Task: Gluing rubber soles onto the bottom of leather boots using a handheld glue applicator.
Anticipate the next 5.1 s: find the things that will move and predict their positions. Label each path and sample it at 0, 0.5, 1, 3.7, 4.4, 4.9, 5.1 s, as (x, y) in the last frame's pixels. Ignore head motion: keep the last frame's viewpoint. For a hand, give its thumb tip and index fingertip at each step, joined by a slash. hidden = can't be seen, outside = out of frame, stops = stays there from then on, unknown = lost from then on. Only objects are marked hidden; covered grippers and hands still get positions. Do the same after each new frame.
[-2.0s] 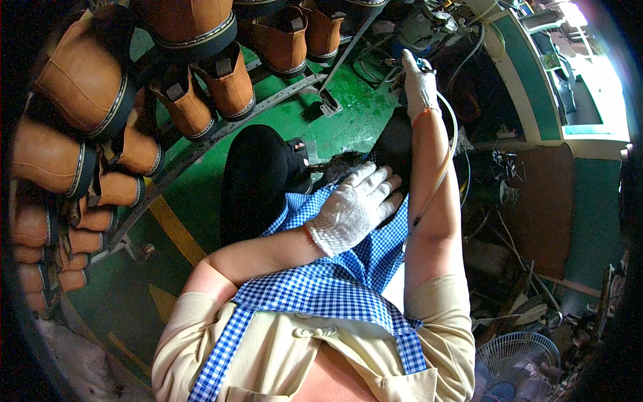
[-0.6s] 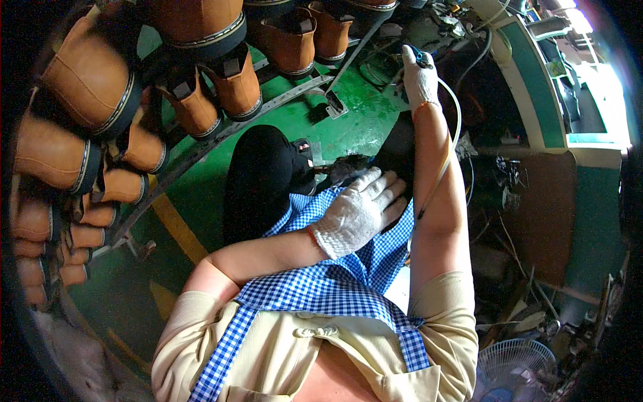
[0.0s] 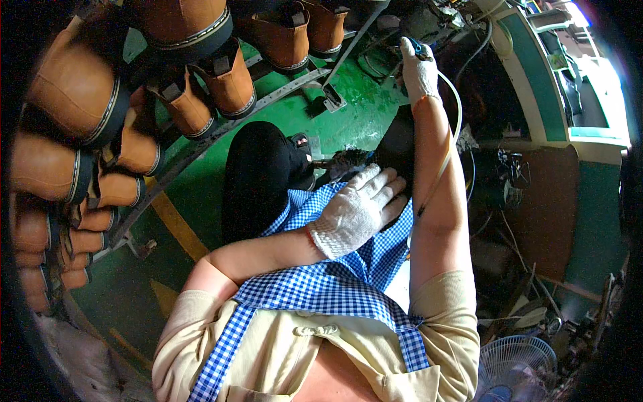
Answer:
blue glue applicator with hose: (419, 50) (419, 52) (420, 52) (420, 55) (406, 43) (400, 47) (397, 45)
left hand: (383, 216)/(401, 197) (384, 216)/(401, 197) (385, 217)/(400, 196) (370, 227)/(396, 214) unknown
right hand: (401, 41)/(407, 48) (401, 42)/(406, 50) (401, 42)/(405, 50) (404, 45)/(410, 54) (393, 34)/(400, 43) (388, 40)/(394, 48) (386, 38)/(394, 45)

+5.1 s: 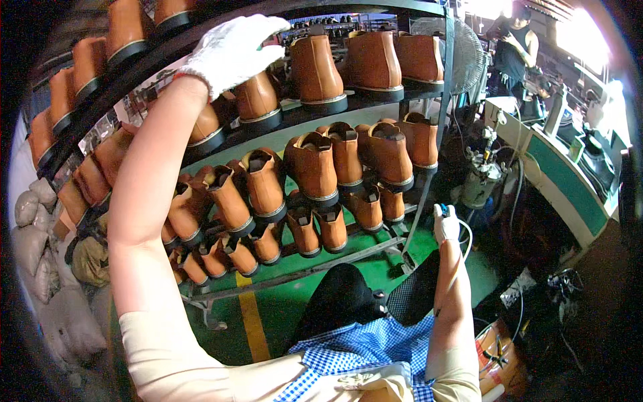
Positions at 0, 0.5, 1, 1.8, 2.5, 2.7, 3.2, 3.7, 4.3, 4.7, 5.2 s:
blue glue applicator with hose: (444, 210) (444, 210) (441, 211) (444, 211) (446, 209) (465, 218) (463, 308) (454, 305) (420, 318) (419, 316) (427, 339)
tan leather Chelsea boot: (316, 72) (316, 72) (315, 80) (325, 96) (335, 166) (382, 240) (425, 275) (421, 280) (411, 276) (407, 275) (402, 273)
left hand: (277, 50)/(282, 27) (303, 52)/(304, 26) (332, 63)/(316, 45) (341, 87)/(330, 52) (319, 259)/(298, 227) (338, 311)/(329, 303) (381, 306)/(390, 299) (374, 312)/(394, 307) (367, 311)/(378, 311) (362, 313)/(375, 317) (356, 309)/(374, 312)
right hand: (435, 206)/(443, 210) (434, 207)/(443, 211) (432, 207)/(441, 210) (435, 208)/(443, 210) (438, 207)/(451, 209) (453, 215)/(465, 211) (452, 306)/(471, 301) (442, 300)/(459, 295) (412, 324)/(426, 317) (412, 317)/(417, 319) (416, 338)/(412, 341)

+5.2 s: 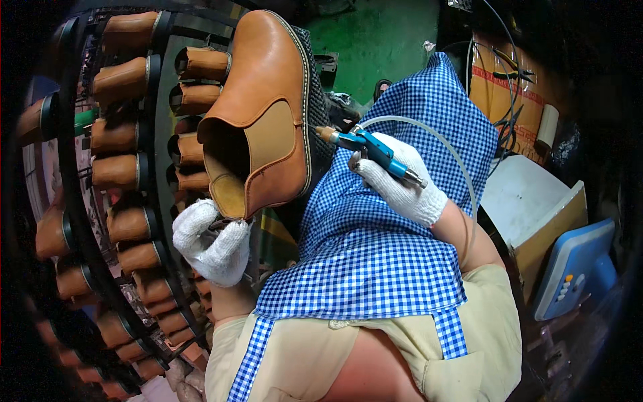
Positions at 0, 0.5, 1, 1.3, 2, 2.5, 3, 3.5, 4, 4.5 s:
blue glue applicator with hose: (374, 151) (364, 157) (376, 179) (398, 183) (426, 183) (429, 174) (393, 80) (351, 118) (378, 161) (402, 187)
tan leather Chelsea boot: (261, 116) (259, 116) (267, 112) (296, 111) (333, 109) (350, 89) (279, 81) (264, 90) (266, 100) (277, 98)
black mesh swivel boot support: (318, 121) (318, 121) (329, 120) (345, 108) (353, 86) (348, 63) (321, 89) (309, 81) (312, 92) (310, 77)
left hand: (247, 220)/(241, 223) (250, 229)/(253, 226) (244, 220)/(267, 208) (277, 198)/(295, 177) (301, 159)/(344, 107) (326, 99)/(344, 43) outside (177, 74)/(162, 48) (262, 200)/(261, 167) (292, 190)/(319, 165)
right hand: (353, 168)/(361, 169) (339, 172)/(351, 173) (353, 195)/(366, 197) (378, 198)/(385, 200) (402, 200)/(413, 202) (404, 185)/(412, 191) (367, 83)/(366, 93) (328, 130)/(340, 132) (355, 174)/(371, 174) (378, 204)/(399, 197)

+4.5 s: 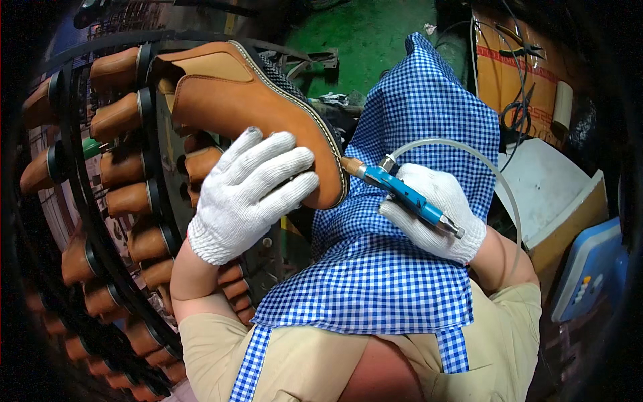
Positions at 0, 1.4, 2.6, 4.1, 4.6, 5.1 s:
blue glue applicator with hose: (400, 193) (375, 74) (339, 149) (351, 125) (339, 150) (341, 149)
tan leather Chelsea boot: (259, 116) (252, 120) (248, 136) (261, 177) (253, 187) (254, 193)
black mesh swivel boot support: (290, 87) (312, 110) (302, 112) (294, 98) stops
left hand: (287, 204)/(307, 180) (302, 38)/(258, 18) (247, 37)/(215, 56) (259, 208)/(261, 202) (274, 232)/(270, 229) (268, 234)/(266, 231)
right hand: (375, 213)/(399, 203) (347, 86)/(353, 91) (318, 164)/(339, 163) (331, 148)/(326, 122) (318, 163)/(314, 136) (317, 170)/(314, 139)

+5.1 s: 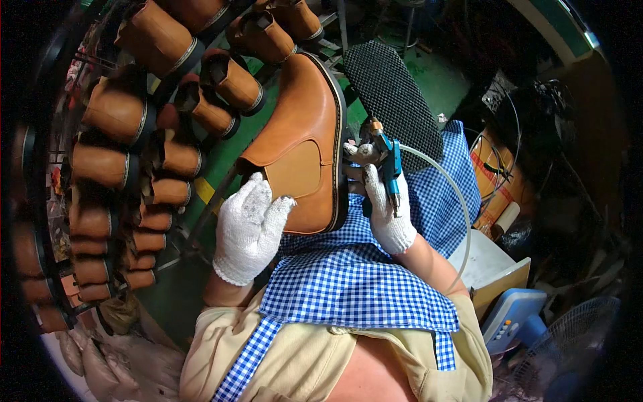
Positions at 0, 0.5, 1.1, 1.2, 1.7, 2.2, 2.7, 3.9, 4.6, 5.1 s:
blue glue applicator with hose: (389, 163) (445, 143) (436, 141) (444, 137) (466, 115) (466, 101) (458, 100) (432, 147) (409, 175) (433, 181)
tan leather Chelsea boot: (301, 149) (312, 137) (366, 104) (363, 106) (371, 103) (369, 105) (368, 105) (365, 105) (369, 108) (364, 109)
left hand: (289, 199)/(284, 195) (275, 176)/(277, 165) (361, 168)/(336, 164) (359, 176)/(335, 172) (347, 188)/(329, 183) (345, 198)/(318, 197) (345, 201)/(323, 197) (345, 194)/(342, 176) (349, 176)/(351, 157) (337, 171)/(338, 151)
right hand: (360, 166)/(365, 141) (426, 142)/(430, 127) (424, 150)/(444, 135) (424, 147)/(449, 132) (451, 118)/(445, 105) (453, 96)/(436, 91) (445, 96)/(429, 97) (419, 147)/(410, 143) (390, 180)/(389, 175) (408, 183)/(422, 166)

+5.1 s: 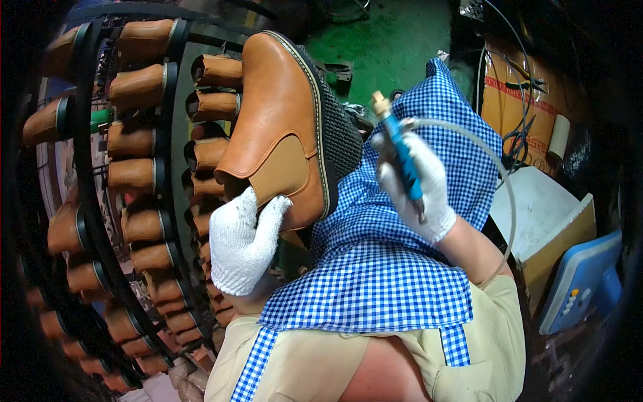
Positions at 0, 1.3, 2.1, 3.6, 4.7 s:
blue glue applicator with hose: (400, 156) (404, 90) (387, 87) (334, 26) (333, 26)
tan leather Chelsea boot: (279, 136) (80, 274) (57, 184) hidden hidden
left hand: (279, 201)/(276, 184) (123, 288)/(92, 301) (45, 188)/(32, 191) (325, 47)/(328, 43) (305, 35)/(315, 30)
right hand: (370, 172)/(378, 147) (389, 99)/(391, 92) (378, 105)/(385, 80) (323, 35)/(335, 35) (320, 32)/(325, 39)

